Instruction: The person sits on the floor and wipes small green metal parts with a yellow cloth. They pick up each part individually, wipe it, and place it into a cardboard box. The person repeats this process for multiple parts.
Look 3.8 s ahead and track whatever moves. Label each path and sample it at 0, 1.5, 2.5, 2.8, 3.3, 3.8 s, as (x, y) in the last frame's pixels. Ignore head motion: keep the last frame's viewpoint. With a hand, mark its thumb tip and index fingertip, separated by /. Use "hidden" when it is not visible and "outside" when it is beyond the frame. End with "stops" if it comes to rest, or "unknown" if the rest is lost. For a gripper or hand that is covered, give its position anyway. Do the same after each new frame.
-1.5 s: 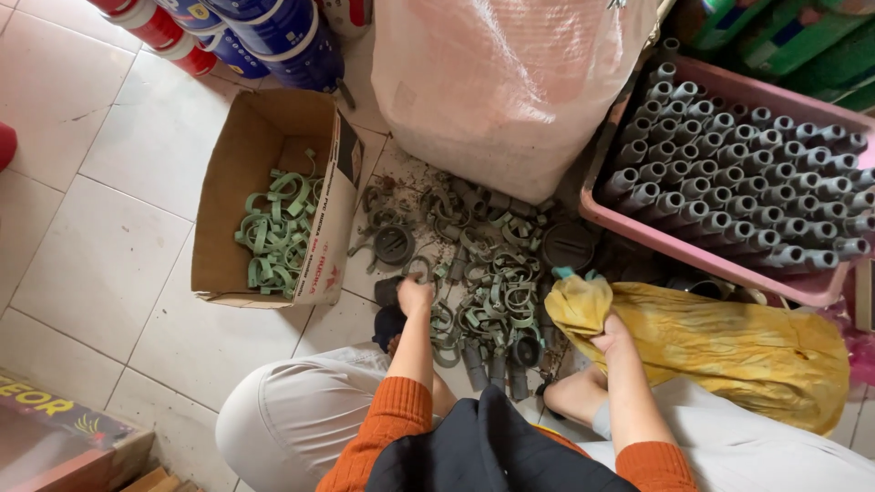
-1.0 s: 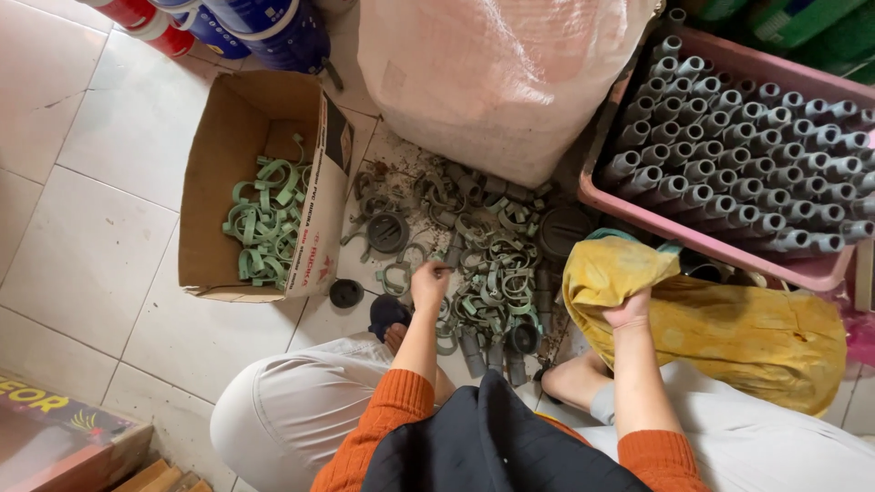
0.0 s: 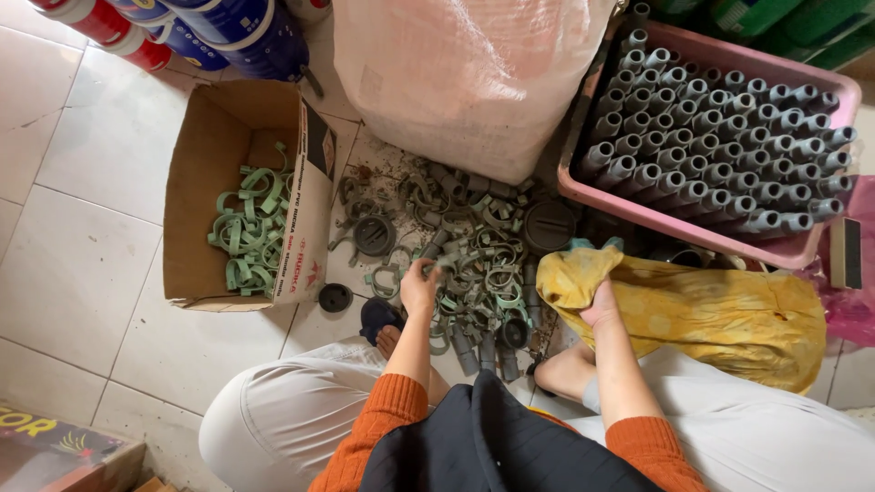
yellow cloth: (688, 314) (682, 323) (661, 309) (662, 310) (667, 305) (676, 312)
round dark grey lid: (375, 235) (375, 235) (370, 242) (399, 256) stops
small green metal clamp: (342, 236) (342, 236) (342, 236) (342, 236) (342, 236) (360, 267)
left hand: (437, 268)/(432, 265) (402, 281)/(397, 281) (384, 264)/(381, 252) (412, 270)/(413, 262) (363, 271)/(361, 261) (373, 274)/(368, 271)
right hand: (533, 279)/(534, 275) (547, 298)/(544, 288) (568, 250)/(544, 264) (545, 273)/(538, 273) (553, 275)/(559, 255) (576, 266)/(571, 257)

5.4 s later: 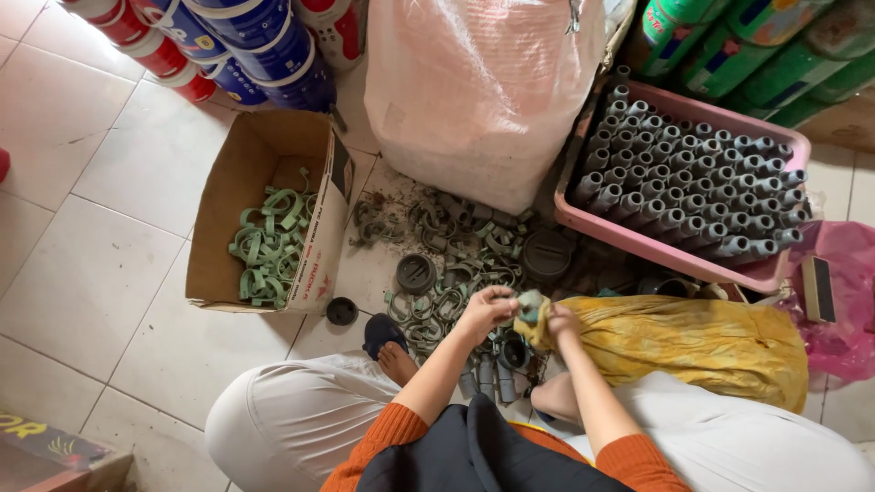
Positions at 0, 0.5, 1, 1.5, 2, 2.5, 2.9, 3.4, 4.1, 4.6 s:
small green metal clamp: (509, 301) (509, 296) (518, 286) (524, 288) (519, 304) (510, 299) (523, 301) (522, 308) (522, 298) (516, 299)
left hand: (518, 301)/(509, 293) (522, 315)/(514, 301) (519, 306)/(516, 288) (536, 308)/(530, 298) (531, 318)/(519, 317) (523, 320)/(517, 314) (524, 315)/(517, 313) (524, 326)/(517, 317) (529, 308)/(528, 303) (525, 316)/(513, 298)
right hand: (551, 311)/(548, 307) (514, 292)/(510, 291) (569, 275)/(566, 276) (539, 284)/(533, 284) (528, 282)/(525, 279) (516, 291)/(518, 279) (549, 279)/(544, 279) (551, 289)/(552, 286) (533, 287)/(536, 282) (525, 283)/(527, 281)

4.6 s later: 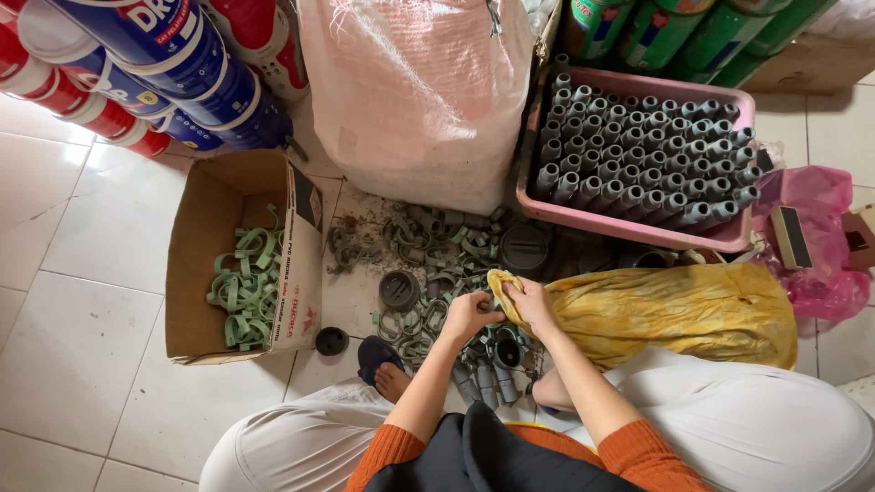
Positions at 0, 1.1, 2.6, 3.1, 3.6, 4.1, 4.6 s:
small green metal clamp: (491, 301) (470, 281) (485, 288) (450, 280) (463, 282) (479, 299) (435, 283)
left hand: (504, 315)/(492, 299) (465, 285)/(468, 284) (481, 287)/(485, 284) (448, 286)/(447, 279) (458, 289)/(455, 279) (480, 307)/(476, 292) (432, 276)/(432, 273)
right hand: (501, 281)/(503, 279) (524, 261)/(516, 268) (478, 320)/(481, 304) (489, 311)/(498, 290) (500, 324)/(506, 316) (483, 308)/(488, 295) (488, 302)/(498, 293)

